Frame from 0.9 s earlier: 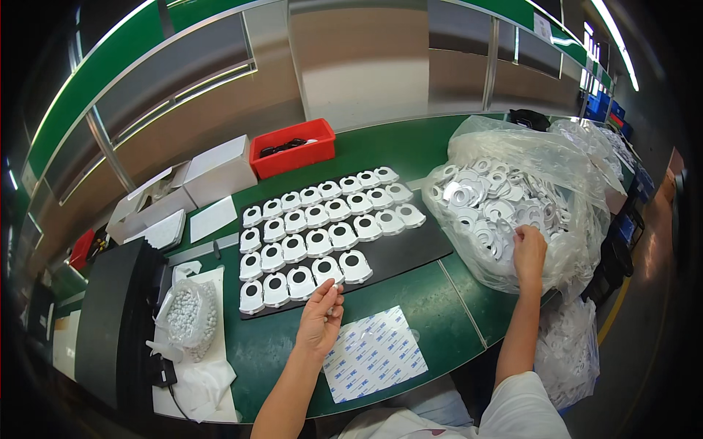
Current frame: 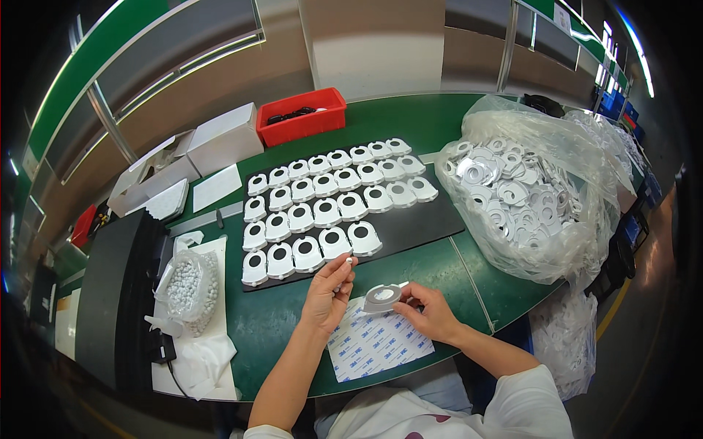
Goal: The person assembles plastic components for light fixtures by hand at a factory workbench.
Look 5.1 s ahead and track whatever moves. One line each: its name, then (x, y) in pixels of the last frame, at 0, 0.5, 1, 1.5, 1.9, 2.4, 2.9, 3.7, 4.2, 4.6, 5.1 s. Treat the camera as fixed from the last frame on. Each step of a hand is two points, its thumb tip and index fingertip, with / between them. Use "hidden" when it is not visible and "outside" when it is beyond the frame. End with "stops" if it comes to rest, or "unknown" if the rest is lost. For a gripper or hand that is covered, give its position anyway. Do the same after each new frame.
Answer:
white plastic plate with round hole: (382, 299) (382, 303) (372, 239) (368, 243) (403, 202) (392, 228) stops
white plastic plate with round hole: hidden hidden hidden hidden hidden hidden (522, 192) (385, 288) (375, 301) (406, 254) (404, 260)
handful of small white plastic pegs: (339, 283) (341, 284) (345, 288) (352, 291) (342, 283) (348, 289) (353, 285) (338, 282) (336, 281) (356, 279) (373, 285)
left hand: (345, 266)/(347, 256) (337, 260)/(350, 262) (352, 266)/(356, 261) (355, 269)/(356, 274) (346, 264)/(350, 260) (349, 265)/(354, 262) (353, 260)/(359, 256) (341, 261)/(347, 256) (337, 259)/(343, 254) (369, 270)/(372, 264) (389, 277)/(389, 276)
right hand: (397, 309)/(399, 301) (396, 311)/(397, 305) (387, 255)/(387, 250) (385, 260)/(385, 257) (423, 210)/(428, 193) (447, 203)/(451, 193) (497, 201)/(511, 187) (398, 289)/(392, 284) (386, 306)/(385, 300) (421, 256)/(417, 255) (426, 259)/(421, 257)

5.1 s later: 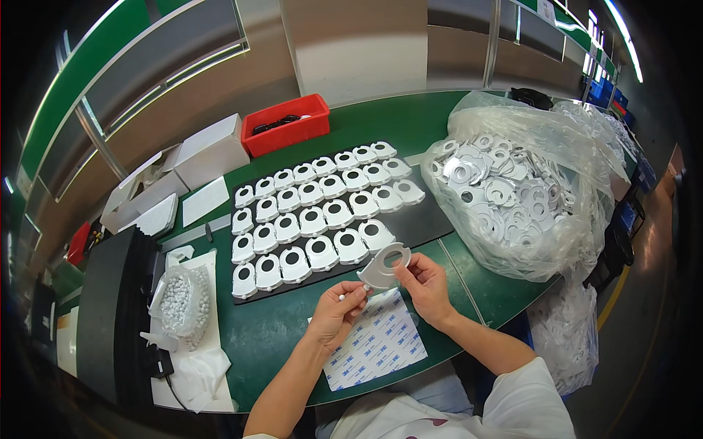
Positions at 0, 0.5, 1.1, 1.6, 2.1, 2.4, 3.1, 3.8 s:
white plastic plate with round hole: (384, 267) (408, 202) (402, 227) stops
white plastic plate with round hole: hidden hidden hidden hidden (387, 269) (351, 310) (366, 265) (351, 258)
handful of small white plastic pegs: (346, 297) (332, 302) (335, 303) (329, 304) (317, 296) (314, 294) (321, 296) (331, 304)
left hand: (362, 289)/(363, 288) (333, 277)/(343, 275) (340, 286)/(344, 272) (328, 278)/(337, 276) (317, 279)/(321, 269) (311, 275)/(320, 271) (323, 278)/(331, 267) (334, 285)/(341, 281)
right hand: (398, 269)/(394, 268) (422, 205)/(428, 190) (485, 189)/(483, 174) (524, 200)/(521, 191) (407, 270)/(403, 264) (365, 317)/(365, 309) (374, 275)/(372, 272) (362, 265)/(358, 264)

